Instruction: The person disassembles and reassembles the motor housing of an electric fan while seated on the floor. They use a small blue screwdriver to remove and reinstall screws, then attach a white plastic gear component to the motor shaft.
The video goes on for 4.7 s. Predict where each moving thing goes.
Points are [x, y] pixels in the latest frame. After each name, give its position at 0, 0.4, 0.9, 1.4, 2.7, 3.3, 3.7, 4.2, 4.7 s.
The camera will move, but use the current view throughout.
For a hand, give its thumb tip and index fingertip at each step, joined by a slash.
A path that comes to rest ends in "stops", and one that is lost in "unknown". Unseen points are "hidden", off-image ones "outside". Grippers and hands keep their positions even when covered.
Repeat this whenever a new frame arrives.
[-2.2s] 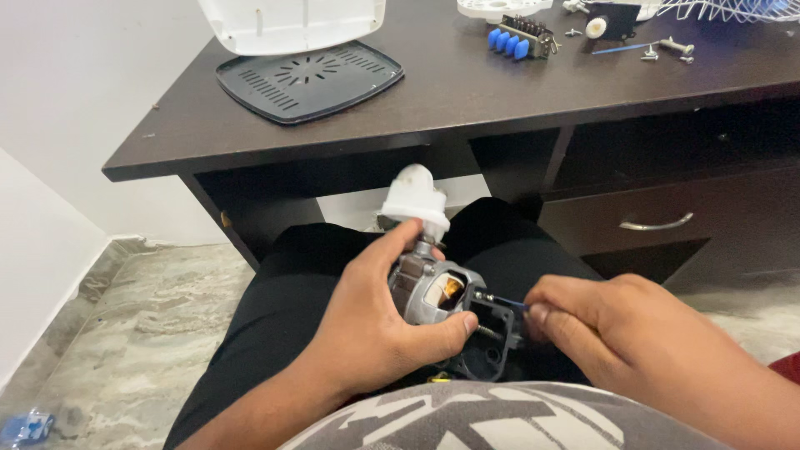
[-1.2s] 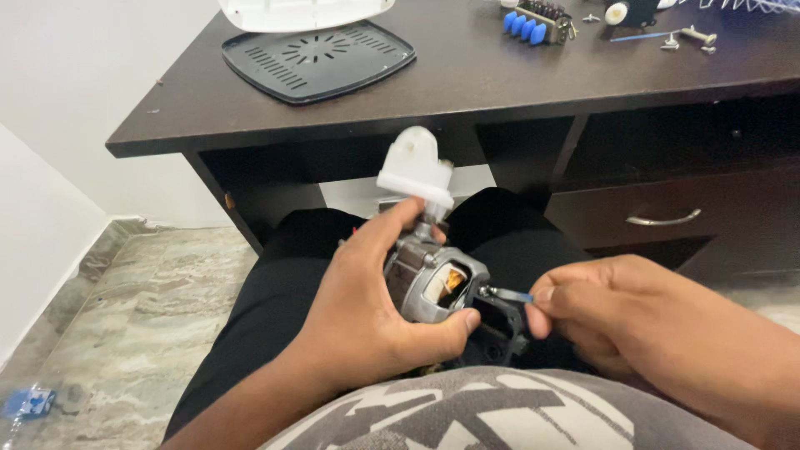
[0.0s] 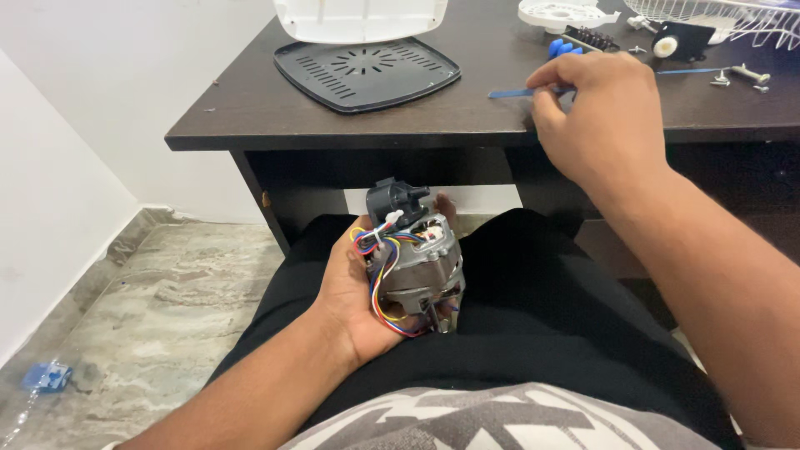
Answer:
metal fan motor with wires: [416, 269] [428, 271] [435, 280] [446, 282] [472, 288] [467, 290] [465, 296] [466, 290] [464, 287]
left hand: [389, 204]/[432, 204] [401, 220]/[444, 224] [421, 230]/[448, 251] [417, 209]/[462, 254] [471, 289]/[488, 285] [463, 320]/[472, 308] [464, 274]/[480, 289] [489, 308]/[494, 300] [491, 309]/[496, 297]
right hand: [541, 93]/[537, 81] [550, 77]/[555, 51] [440, 282]/[456, 238] [456, 277]/[494, 266] [531, 233]/[517, 235] [477, 320]/[456, 280] [502, 357]/[487, 345] [507, 361]/[484, 359] [512, 272]/[507, 300]

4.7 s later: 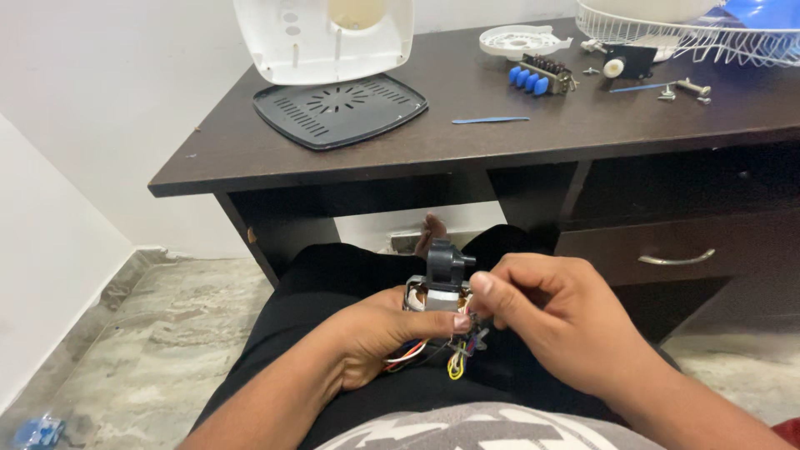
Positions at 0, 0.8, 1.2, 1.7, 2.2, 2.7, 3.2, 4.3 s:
metal fan motor with wires: [440, 306] [444, 309] [439, 316] [433, 318] stops
black gearbox cover with white gear shaft: [626, 63] [626, 63] [626, 63] [626, 63] [626, 63] [626, 63] [626, 63] [573, 72]
left hand: [465, 325]/[473, 313] [471, 356]/[457, 316] [360, 237]/[381, 246] [320, 307]/[261, 303] [331, 297]/[310, 284] [442, 278]/[448, 252] [448, 283]/[441, 260] [442, 294]/[435, 261]
right hand: [480, 288]/[479, 315] [454, 315]/[443, 248] [440, 319]/[436, 250] [436, 316]/[435, 254] [438, 317]/[435, 256] [440, 319]/[449, 261] [447, 297]/[456, 243] [599, 77]/[592, 65]

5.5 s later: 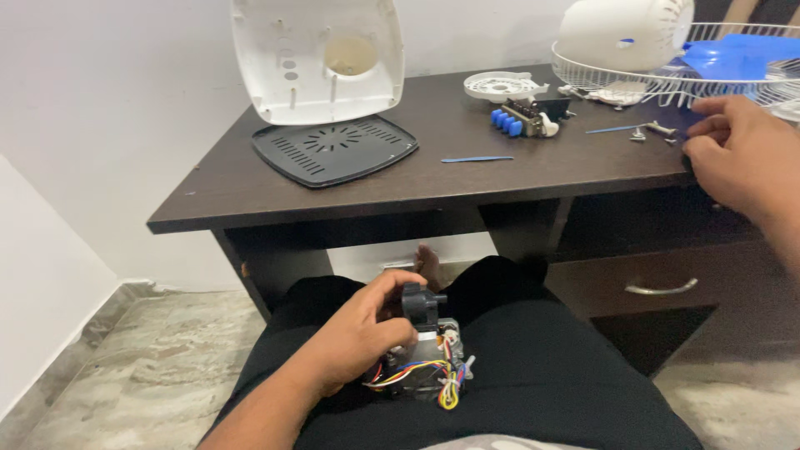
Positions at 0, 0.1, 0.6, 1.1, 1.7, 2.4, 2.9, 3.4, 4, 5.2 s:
switch block with blue buttons: [516, 120] [516, 120] [516, 120] [516, 120] [516, 120] [516, 120] [516, 120] [516, 120] [512, 120] [589, 60]
black gearbox cover with white gear shaft: [550, 116] [550, 116] [550, 116] [550, 116] [550, 116] [550, 116] [550, 116] [550, 116] [543, 116] [623, 88]
left hand: [413, 336]/[426, 288] [414, 337]/[427, 291] [416, 346]/[425, 297] [415, 349]/[420, 305] [407, 337]/[418, 297] [417, 310]/[419, 298] [411, 311]/[425, 303] [424, 321]/[419, 305] stops
right hand: [701, 143]/[708, 112] [709, 143]/[710, 124] [699, 146]/[682, 117] [698, 142]/[718, 112] [705, 140]/[691, 132] [720, 186]/[702, 173] [682, 218]/[709, 161] [706, 207]/[705, 172] [514, 144]/[523, 97] [636, 61]/[634, 67]

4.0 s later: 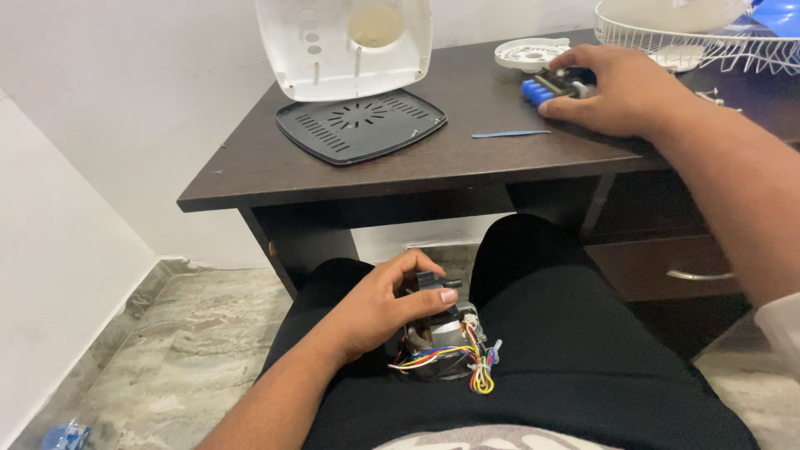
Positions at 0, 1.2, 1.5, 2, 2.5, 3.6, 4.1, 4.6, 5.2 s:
switch block with blue buttons: [548, 89] [637, 18] [599, 50] [514, 86] [493, 78] [484, 80] stops
black gearbox cover with white gear shaft: [581, 84] [675, 49] [642, 54] [577, 87] [532, 73] [522, 82] [536, 76] [544, 63] [547, 62]
left hand: [452, 296]/[443, 284] [453, 297]/[442, 287] [453, 300]/[441, 286] [453, 305]/[442, 287] [455, 302]/[445, 284] [438, 311]/[443, 283] stops
right hand: [548, 116]/[560, 63] [693, 18]/[690, 25] [649, 24]/[651, 34] [546, 112]/[557, 88] [506, 80]/[514, 52] [513, 86]/[510, 65] [505, 104]/[544, 64] [512, 77]/[542, 62] [509, 90]/[543, 55]

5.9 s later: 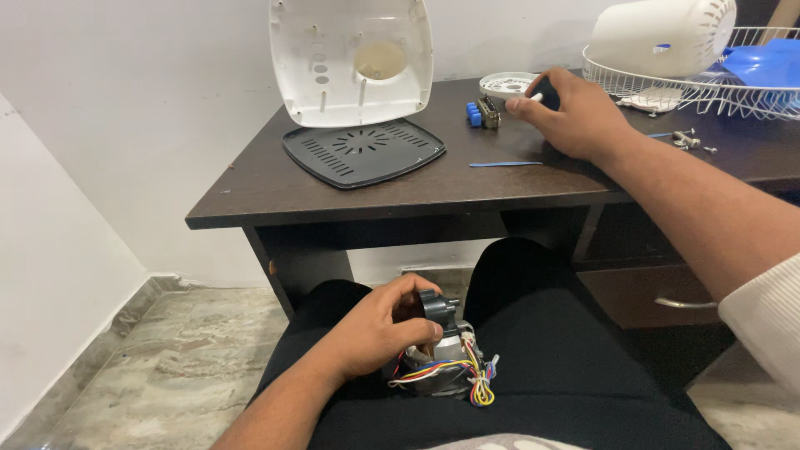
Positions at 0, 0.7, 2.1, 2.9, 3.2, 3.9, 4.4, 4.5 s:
metal fan motor with wires: [442, 354] [441, 351] [443, 351] [443, 338] [447, 353] [450, 319] [487, 295] [478, 307]
black gearbox cover with white gear shaft: [544, 94] [548, 93] [531, 117] [523, 127] stops
left hand: [438, 332]/[442, 305] [438, 328]/[440, 304] [441, 332]/[438, 303] [453, 359]/[431, 274] [458, 388]/[421, 257] [477, 371]/[439, 224] [352, 220]/[375, 184] [363, 213]/[387, 202]
right hand: [508, 109]/[538, 98] [510, 117]/[542, 86] [508, 141]/[534, 87] [456, 281]/[466, 233] [430, 346]/[449, 275] [451, 335]/[443, 297] [544, 258]/[475, 269] [537, 269]/[474, 281]

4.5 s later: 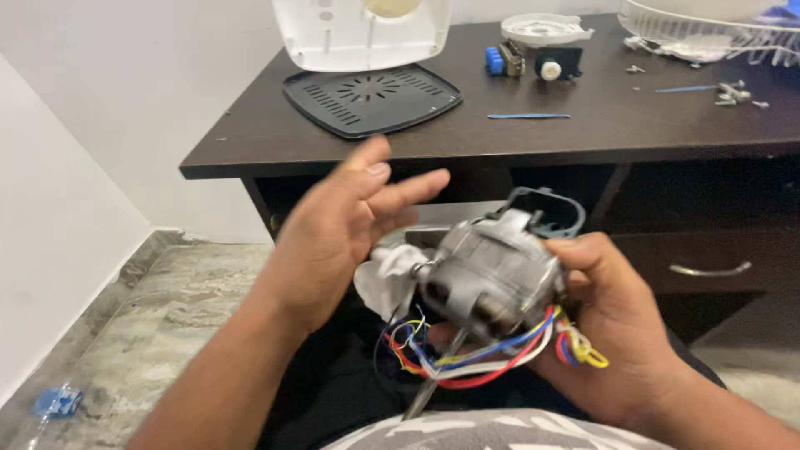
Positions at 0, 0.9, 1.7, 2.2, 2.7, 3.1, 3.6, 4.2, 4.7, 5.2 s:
metal fan motor with wires: [491, 278] [460, 302] [438, 289] [448, 290] [448, 311] [439, 320] [428, 317] [441, 321] [445, 322] [447, 319]
black gearbox cover with white gear shaft: [556, 65] [556, 65] [544, 71] [613, 83] [527, 246] [488, 255] [443, 284] [439, 257] [425, 256] [423, 264]
left hand: [367, 171]/[393, 162] [439, 236]/[471, 282] [422, 257]/[457, 271] [437, 263]/[453, 276] [450, 297]/[452, 275] [447, 300]/[445, 280] [432, 289]/[432, 282] [431, 304]/[436, 277] [441, 315]/[443, 271] [444, 317]/[449, 272]
right hand: [559, 238]/[487, 250] [496, 256]/[459, 293] [537, 91]/[532, 43] [623, 46]/[644, 19] [610, 170]/[537, 217] [581, 208]/[514, 211] [497, 264]/[477, 260] [512, 272]/[486, 237] [488, 256]/[465, 236] [484, 254]/[459, 235]

